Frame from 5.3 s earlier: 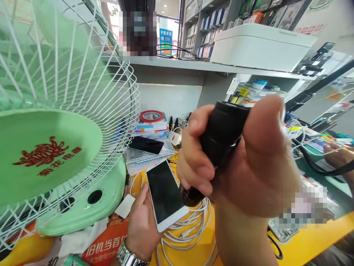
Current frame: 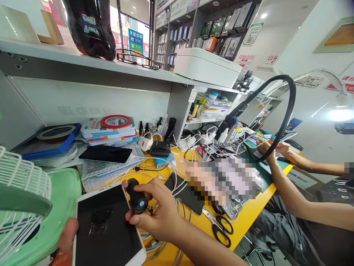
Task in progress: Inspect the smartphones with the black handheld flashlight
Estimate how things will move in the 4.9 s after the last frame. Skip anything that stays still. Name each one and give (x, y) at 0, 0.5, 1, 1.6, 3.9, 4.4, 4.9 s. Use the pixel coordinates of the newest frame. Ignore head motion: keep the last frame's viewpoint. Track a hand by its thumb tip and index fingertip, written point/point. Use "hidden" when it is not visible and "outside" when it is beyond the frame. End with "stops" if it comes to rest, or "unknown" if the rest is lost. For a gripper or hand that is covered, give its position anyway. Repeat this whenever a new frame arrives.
gold smartphone with white front: hidden hidden hidden (129, 208) hidden hidden (139, 224)
black handheld flashlight: (137, 197) (157, 139) (165, 141) (164, 143) (173, 150) (174, 151) (165, 156)
right hand: (127, 225)/(134, 192) (181, 116)/(159, 119) (190, 104)/(166, 129) (190, 104)/(168, 134) (183, 122)/(159, 157) (181, 122)/(159, 156) (174, 122)/(151, 160)

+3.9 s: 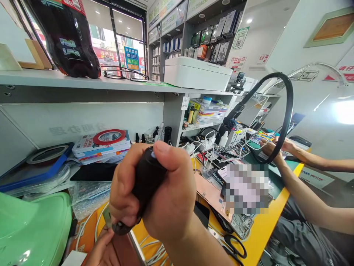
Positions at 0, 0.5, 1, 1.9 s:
black handheld flashlight: (141, 186) (144, 186) (131, 194) (136, 191)
right hand: (152, 148)/(126, 194) (151, 147)/(126, 194) (141, 149)/(116, 199) (150, 118)/(117, 172)

